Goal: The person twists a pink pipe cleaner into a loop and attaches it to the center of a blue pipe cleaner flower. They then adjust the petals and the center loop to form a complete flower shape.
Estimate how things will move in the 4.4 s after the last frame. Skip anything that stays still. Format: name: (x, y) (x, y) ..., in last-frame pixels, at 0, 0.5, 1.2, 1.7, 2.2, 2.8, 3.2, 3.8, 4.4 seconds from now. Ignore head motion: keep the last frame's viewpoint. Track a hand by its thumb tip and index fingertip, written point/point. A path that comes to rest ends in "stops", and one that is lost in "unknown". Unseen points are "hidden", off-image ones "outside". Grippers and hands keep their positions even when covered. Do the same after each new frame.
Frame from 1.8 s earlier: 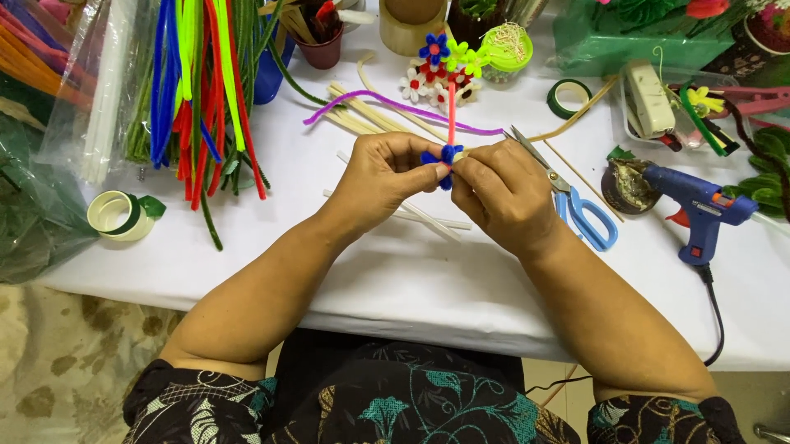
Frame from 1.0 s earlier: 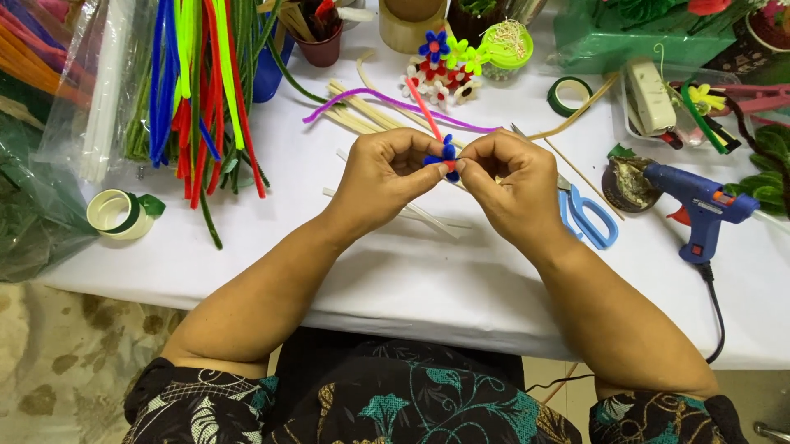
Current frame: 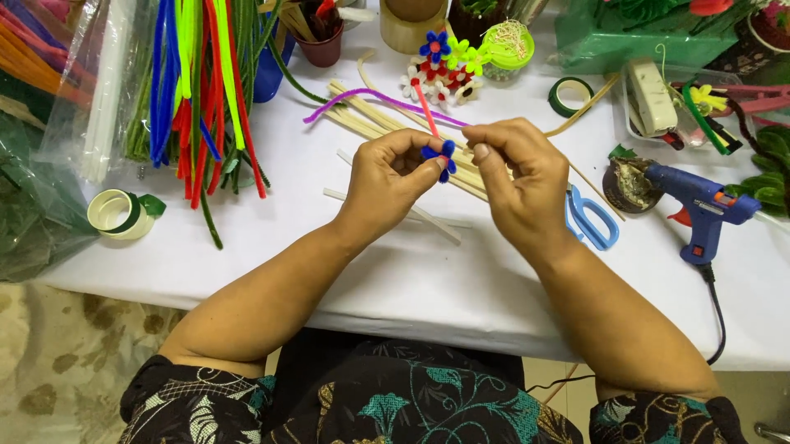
blue pipe cleaner flower with pink center and stem: (443, 159) (451, 157) (430, 148) (443, 165) (449, 163) (434, 153) (442, 148) (443, 157) (437, 152)
left hand: (447, 161)/(451, 149) (453, 169)/(452, 135) (430, 159)/(421, 116) (442, 176)/(447, 123) (445, 174)/(440, 115) (430, 165)/(423, 114) (439, 167)/(431, 108) (436, 164)/(421, 103) (431, 164)/(416, 106)
right hand: (483, 141)/(466, 130) (470, 147)/(467, 148) (452, 176)/(430, 160) (452, 166)/(450, 157) (461, 156)/(460, 150) (453, 176)/(436, 165) (449, 164)/(448, 165) (456, 156)/(453, 147) (442, 174)/(431, 163)

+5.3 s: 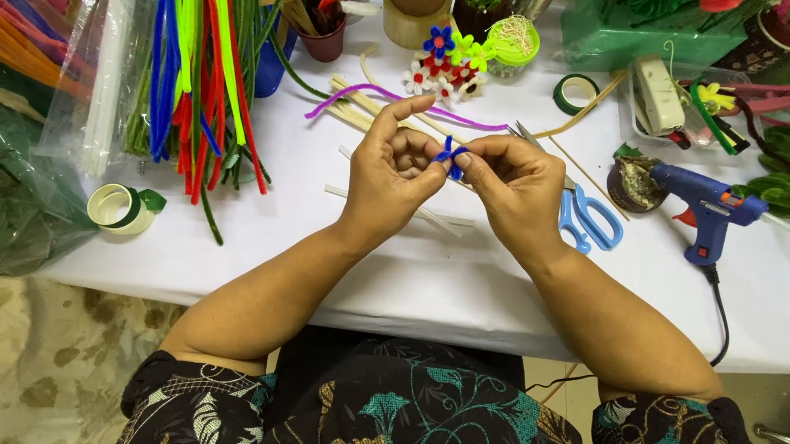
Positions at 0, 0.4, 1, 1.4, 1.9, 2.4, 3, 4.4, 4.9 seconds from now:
blue pipe cleaner flower with pink center and stem: (451, 157) (440, 149) (463, 153) (460, 151) (463, 153) (467, 151) (462, 158) (445, 133) (437, 124)
left hand: (440, 166)/(431, 101) (430, 163)/(420, 96) (461, 166)/(463, 134) (459, 164)/(460, 151) (459, 165)/(458, 157) (458, 165)/(461, 158) (458, 166)/(463, 163) (448, 144)/(458, 139) (434, 129)/(455, 138)
right hand: (456, 154)/(458, 151) (453, 170)/(436, 162) (472, 151)/(477, 135) (467, 159)/(468, 153) (472, 161)/(468, 158) (470, 155)/(474, 158) (467, 170)/(468, 163) (470, 152)/(472, 132) (443, 166)/(445, 159)

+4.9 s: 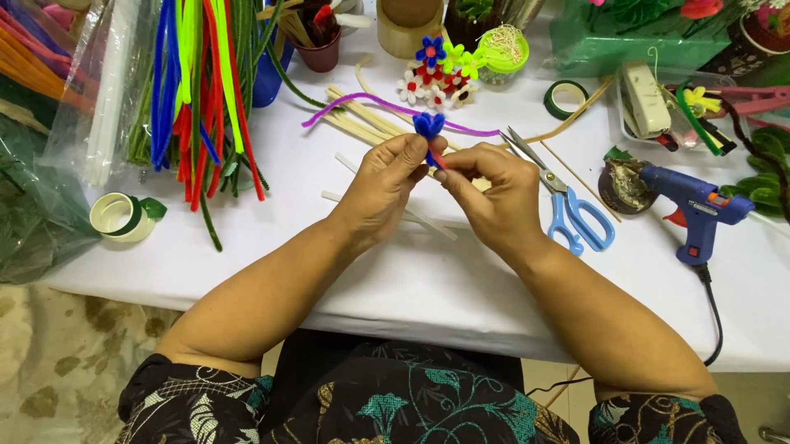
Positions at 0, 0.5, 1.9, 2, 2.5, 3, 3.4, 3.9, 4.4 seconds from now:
blue pipe cleaner flower with pink center and stem: (430, 130) (432, 130) (464, 180) (466, 178) (472, 204) (441, 163) (451, 145) stops
left hand: (426, 135)/(447, 143) (439, 145)/(445, 137) (456, 195)/(456, 195) (455, 186)/(458, 186) (453, 201)/(454, 203) (444, 166)/(446, 177) (442, 159)/(447, 162) (443, 157)/(446, 162) (443, 152)/(432, 96)
right hand: (437, 170)/(438, 164) (441, 163)/(447, 149) (465, 181)/(464, 183) (464, 175)/(461, 178) (458, 188)/(456, 189) (452, 156)/(459, 172) (460, 158)/(465, 177) (459, 152)/(464, 152) (456, 152)/(463, 154)

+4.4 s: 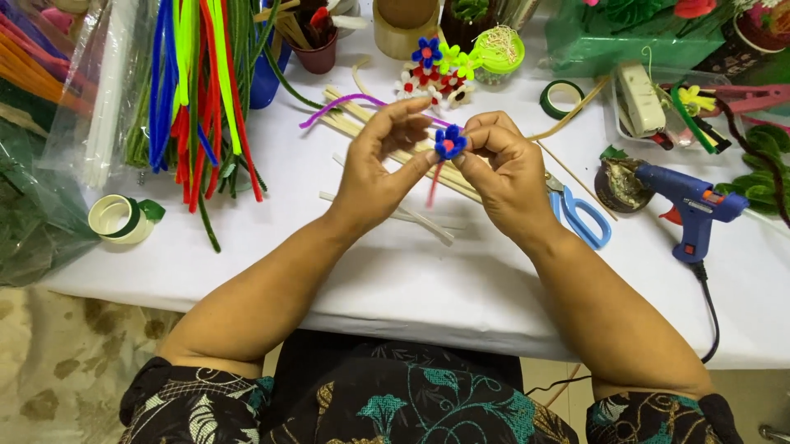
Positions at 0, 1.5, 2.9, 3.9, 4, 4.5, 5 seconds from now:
blue pipe cleaner flower with pink center and stem: (449, 144) (435, 149) (441, 154) (425, 134) (426, 135) (426, 142) (429, 175)
left hand: (439, 155)/(427, 99) (441, 159)/(428, 158) (442, 156)/(436, 151) (431, 146)/(418, 118) (433, 149)/(417, 107) (425, 148)/(425, 122) (425, 167)/(434, 161)
right hand: (452, 154)/(459, 156) (449, 154)/(450, 155) (434, 166)/(431, 165) (435, 164)/(435, 155) (441, 161)/(440, 151) (448, 170)/(438, 160) (451, 187)/(449, 176)

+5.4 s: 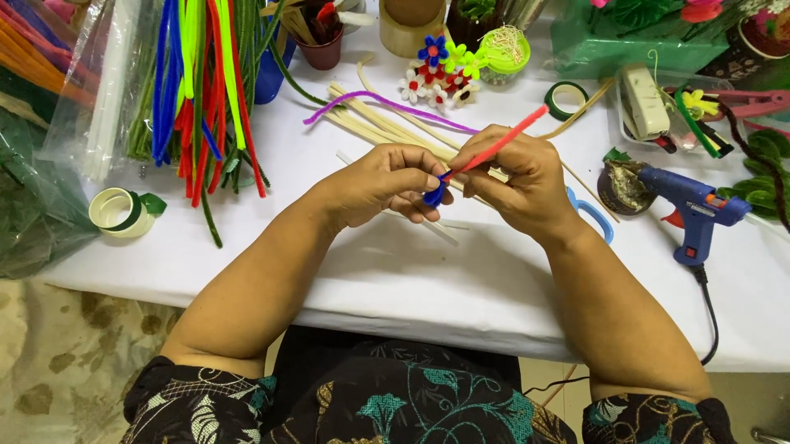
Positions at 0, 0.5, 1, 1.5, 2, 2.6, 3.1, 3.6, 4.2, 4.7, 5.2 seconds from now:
blue pipe cleaner flower with pink center and stem: (437, 190) (441, 164) (433, 157) (429, 168) (445, 192) (429, 155) (438, 169) (447, 183) (420, 162) (431, 177) (428, 173)
left hand: (437, 187)/(447, 183) (436, 156)/(442, 154) (441, 163)/(440, 149) (441, 178)/(435, 165) (453, 202)/(450, 184) (436, 157)/(437, 150) (435, 197)/(442, 195) (453, 173)/(455, 170) (436, 164)/(440, 160) (443, 175)/(444, 172) (443, 171)/(441, 169)
right hand: (453, 172)/(453, 168) (464, 147)/(458, 145) (451, 151)/(451, 164) (451, 162)/(450, 174) (457, 192)/(455, 178) (446, 155)/(450, 163) (447, 193)/(454, 190) (444, 158)/(445, 159) (450, 152)/(454, 160) (456, 169)/(458, 159) (458, 160)/(456, 162)

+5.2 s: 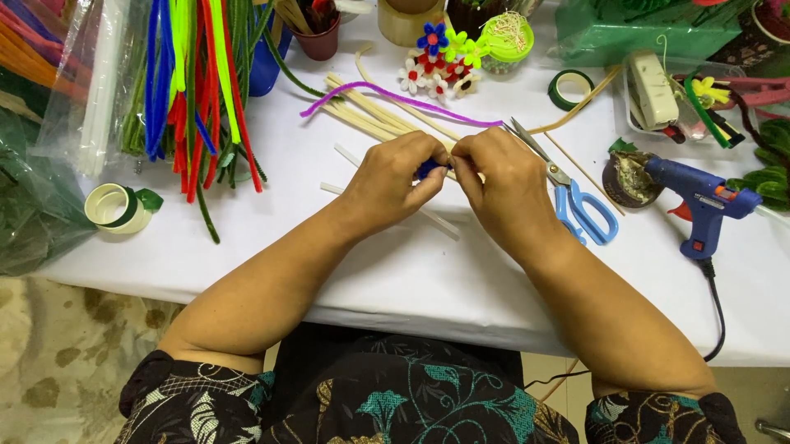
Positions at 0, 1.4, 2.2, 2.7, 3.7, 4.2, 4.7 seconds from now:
blue pipe cleaner flower with pink center and stem: (428, 168) (440, 135) (454, 142) (456, 144) (462, 139) stops
left hand: (444, 165)/(442, 163) (451, 155)/(452, 138) (452, 154)/(446, 151) (452, 156)/(445, 154) (450, 155)/(443, 153) (449, 154)/(443, 149) (446, 151)/(444, 141)
right hand: (459, 154)/(457, 156) (449, 152)/(444, 154) (448, 150)/(452, 159) (446, 155)/(453, 171) (452, 155)/(454, 152) (445, 161)/(448, 158) (442, 158)/(442, 158)

